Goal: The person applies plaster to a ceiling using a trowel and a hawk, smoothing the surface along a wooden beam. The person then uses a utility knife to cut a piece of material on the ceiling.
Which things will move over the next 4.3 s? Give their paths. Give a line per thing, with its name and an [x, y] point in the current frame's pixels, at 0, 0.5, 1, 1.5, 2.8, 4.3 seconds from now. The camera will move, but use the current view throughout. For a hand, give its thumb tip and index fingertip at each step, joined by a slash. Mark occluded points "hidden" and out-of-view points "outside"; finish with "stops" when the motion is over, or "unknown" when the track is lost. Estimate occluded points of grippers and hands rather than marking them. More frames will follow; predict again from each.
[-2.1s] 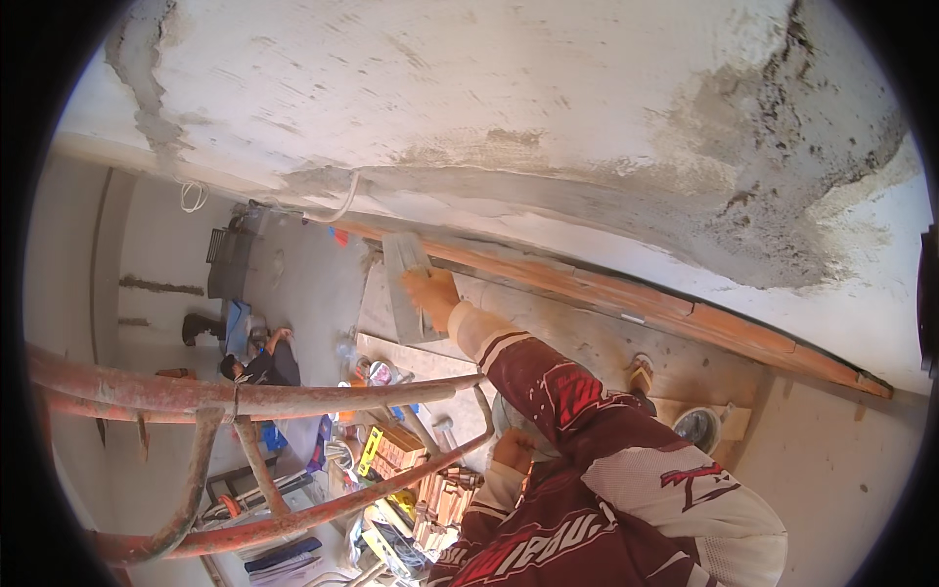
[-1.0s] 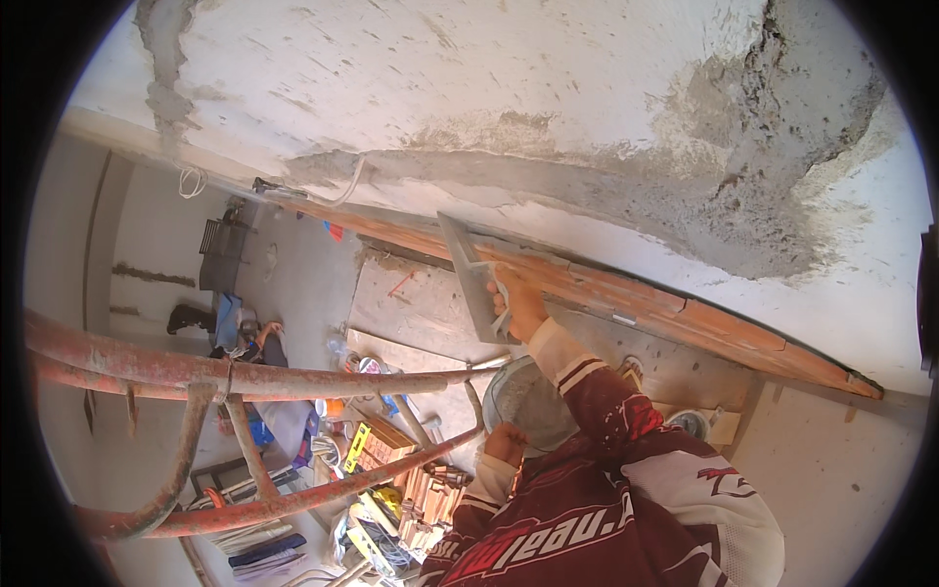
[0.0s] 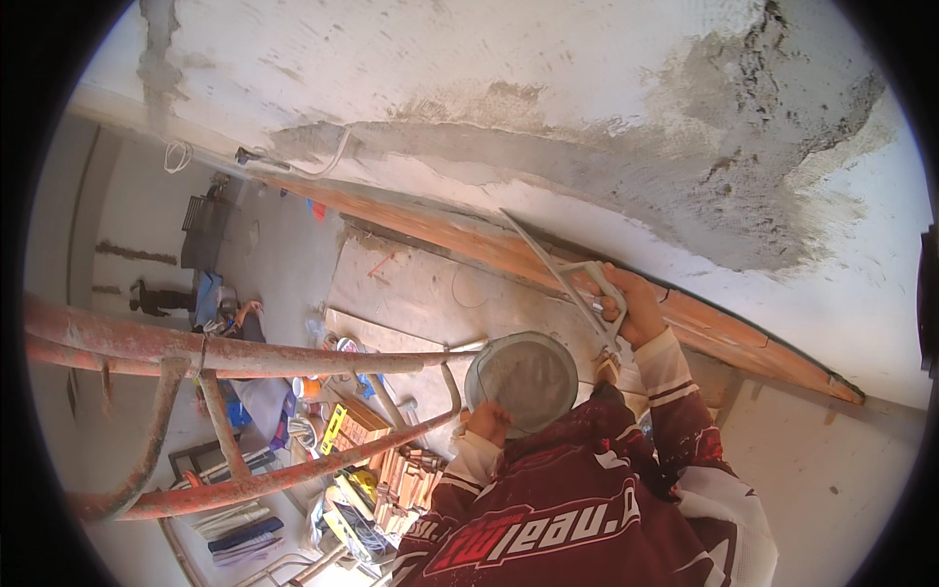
gray plastering trowel: [565, 283] [577, 374] [567, 376] [574, 373] [466, 262] [548, 290]
right hand: [612, 270]/[598, 270] [586, 367]/[584, 353] [576, 384]/[572, 370] [592, 391]/[585, 374] [481, 239]/[472, 247] [586, 264]/[569, 267]

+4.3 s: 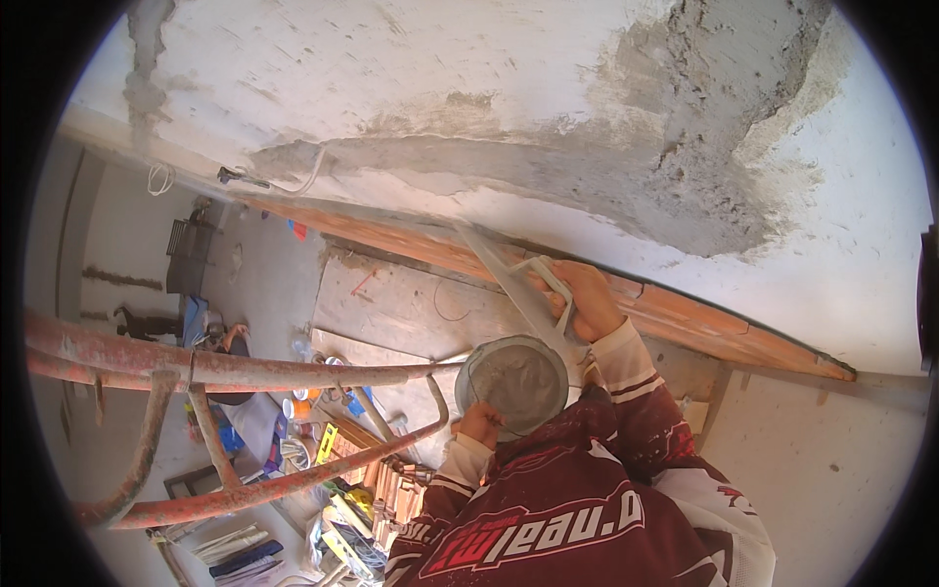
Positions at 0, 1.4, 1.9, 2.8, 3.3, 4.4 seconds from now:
gray plastering trowel: [522, 292] [484, 285] [545, 300] [545, 376] [541, 357] [459, 264]
right hand: [558, 264]/[542, 268] [518, 270]/[506, 269] [591, 285]/[576, 281] [547, 379]/[546, 364] [569, 366]/[563, 345] [476, 239]/[472, 242]

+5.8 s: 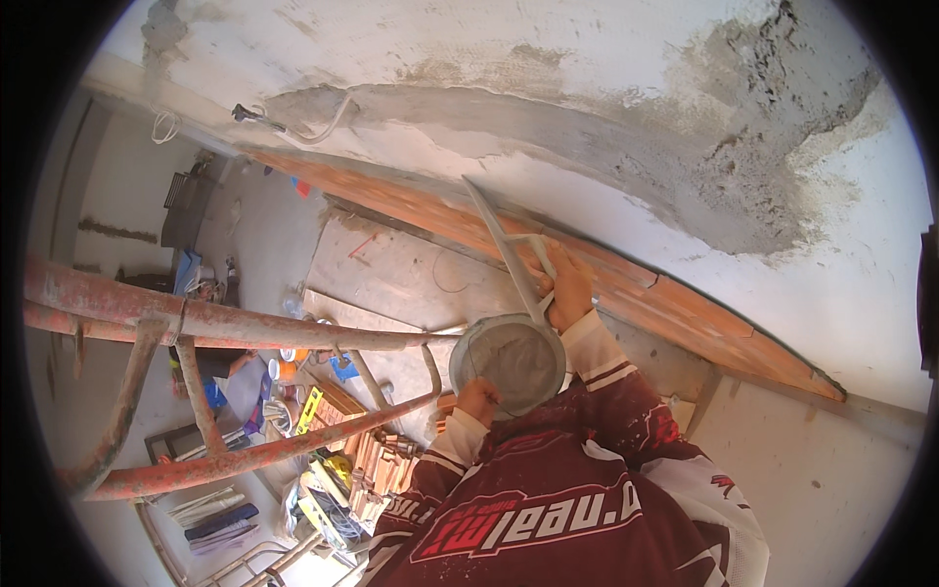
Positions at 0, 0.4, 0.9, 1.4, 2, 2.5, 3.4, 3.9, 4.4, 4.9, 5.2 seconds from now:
gray plastering trowel: [512, 257] [561, 277] [453, 250] [517, 262] [591, 287] [563, 369] [558, 385] [577, 386] [576, 319] [578, 296] [587, 291]
right hand: [555, 244]/[542, 242] [609, 270]/[594, 266] [490, 237]/[479, 236] [565, 254]/[551, 254] [647, 296]/[630, 291] [558, 373]/[561, 367] [569, 405]/[572, 387] [596, 408]/[598, 385] [612, 342]/[614, 320] [616, 285]/[600, 282] [625, 274]/[614, 258]

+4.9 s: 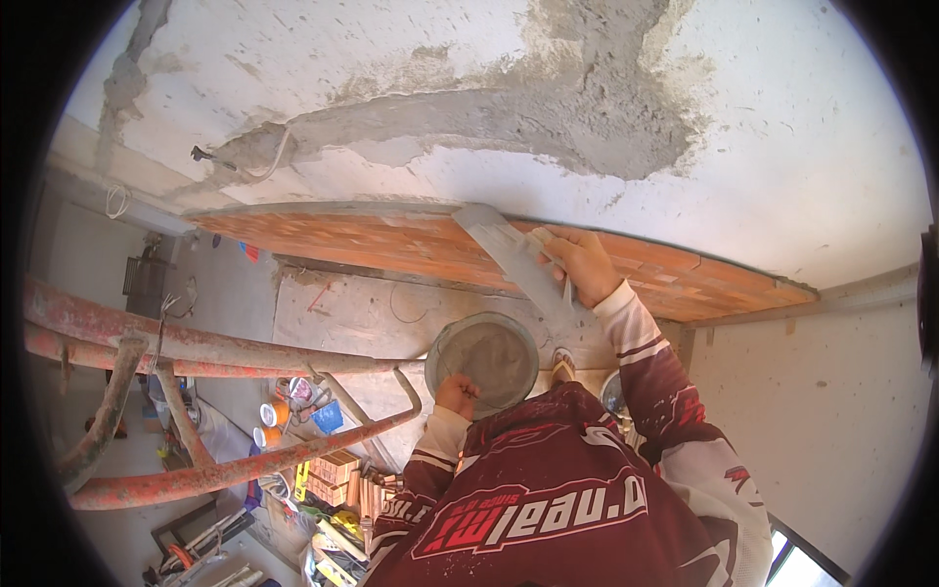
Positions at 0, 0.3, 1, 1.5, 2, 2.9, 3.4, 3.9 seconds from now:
gray plastering trowel: [519, 261] [526, 256] [560, 248] [596, 253] [618, 262] [481, 276] [595, 284] [558, 341]
left hand: [466, 378]/[460, 382] [465, 378]/[459, 382] [466, 380]/[461, 383] [467, 380]/[464, 383] [470, 380]/[465, 383] [473, 382]/[470, 384] [477, 379]/[474, 380] [491, 378]/[486, 379]
right hand: [549, 240]/[536, 244] [555, 229]/[544, 222] [594, 217]/[577, 214] [632, 221]/[613, 219] [661, 234]/[643, 226] [512, 273]/[508, 255] [639, 284]/[632, 269] [570, 350]/[560, 335]

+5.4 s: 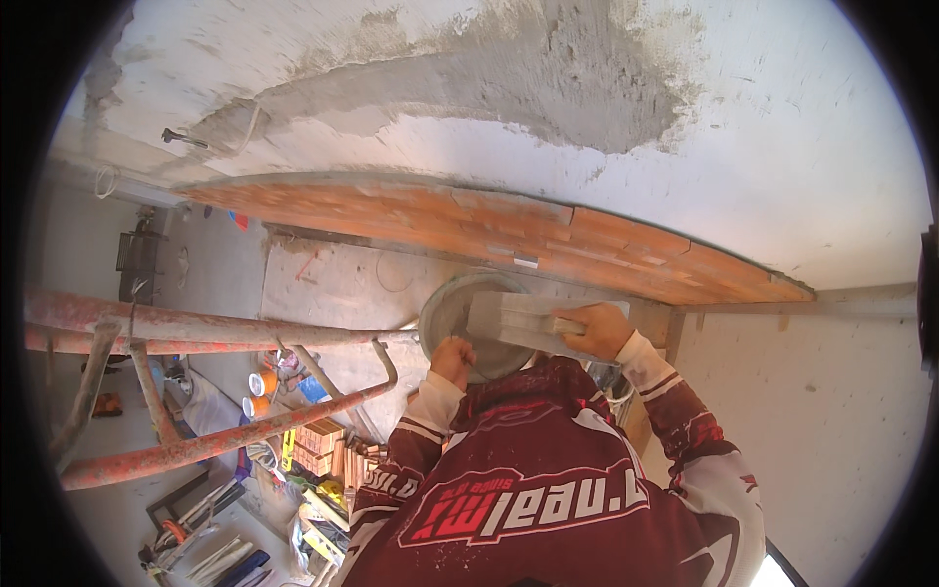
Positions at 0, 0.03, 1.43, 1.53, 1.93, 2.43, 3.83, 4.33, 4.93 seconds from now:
gray plastering trowel: [540, 321] [538, 317] [566, 235] [573, 238] [607, 238] [634, 245] [529, 258] [525, 255] [630, 264]
left hand: [464, 343]/[460, 344] [464, 343]/[460, 345] [467, 348]/[463, 347] [467, 348]/[464, 347] [469, 347]/[465, 348] [468, 350]/[464, 350] [462, 356]/[460, 358] [458, 363]/[456, 364] [464, 357]/[459, 358]
right hand: [570, 337]/[560, 312] [571, 333]/[561, 308] [610, 211]/[594, 203] [620, 214]/[603, 205] [655, 214]/[636, 207] [683, 221]/[663, 214] [572, 249]/[564, 230] [562, 248]/[561, 231] [681, 260]/[673, 246]

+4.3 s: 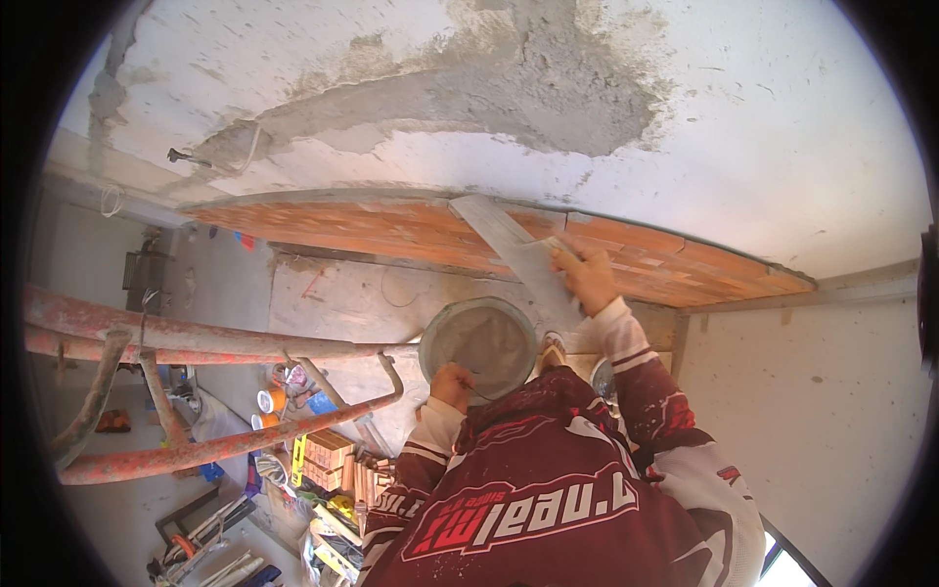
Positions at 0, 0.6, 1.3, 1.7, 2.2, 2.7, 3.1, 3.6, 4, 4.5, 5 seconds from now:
gray plastering trowel: [522, 261] [626, 265] [525, 342] [521, 339] [547, 336] [553, 328] [518, 283] [495, 233] [500, 230] [533, 236] [538, 258]
left hand: [462, 371]/[460, 372] [467, 365]/[462, 366] [480, 362]/[477, 364] [485, 359]/[482, 360] [478, 353]/[474, 357] [478, 352]/[472, 354] [470, 353]/[468, 355] stops
right hand: [558, 253]/[557, 236] [676, 258]/[667, 245] [533, 345]/[529, 330] [526, 349]/[518, 337] [567, 349]/[555, 334] [577, 340]/[566, 320] [560, 286]/[553, 260] [514, 206]/[509, 201] [526, 201]/[519, 199] [578, 210]/[564, 207] [583, 235]/[571, 228]

